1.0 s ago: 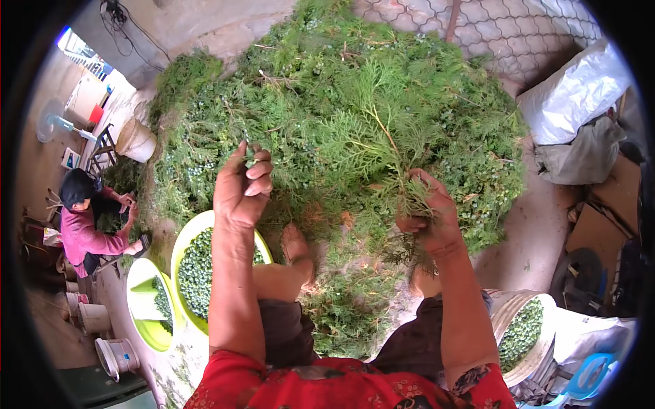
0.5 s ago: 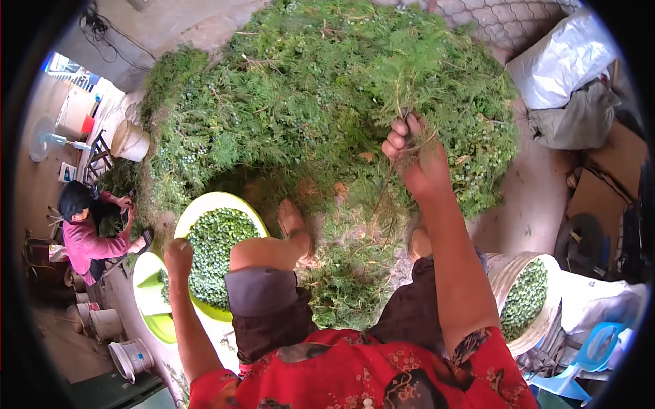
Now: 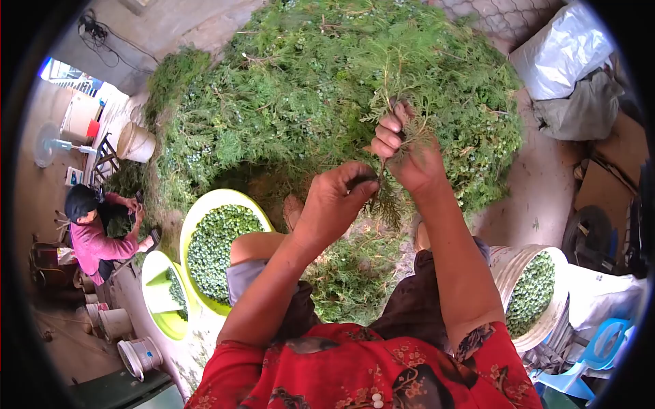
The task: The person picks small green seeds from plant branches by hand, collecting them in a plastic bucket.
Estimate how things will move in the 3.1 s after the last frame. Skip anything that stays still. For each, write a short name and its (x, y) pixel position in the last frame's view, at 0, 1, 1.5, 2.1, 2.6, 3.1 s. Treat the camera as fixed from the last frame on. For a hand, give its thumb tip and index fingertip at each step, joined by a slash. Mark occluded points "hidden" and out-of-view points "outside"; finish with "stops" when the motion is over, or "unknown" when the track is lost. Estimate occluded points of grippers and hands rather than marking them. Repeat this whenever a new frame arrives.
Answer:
left hand: (370, 185)/(368, 171) (355, 193)/(350, 179) (171, 284)/(172, 285) (172, 246)/(171, 247) (434, 121)/(436, 112) (421, 93)/(420, 89)
right hand: (404, 106)/(398, 110) (392, 111)/(379, 110) (412, 108)/(403, 111) (491, 126)/(481, 123) (417, 127)/(411, 128) (440, 132)/(435, 132)

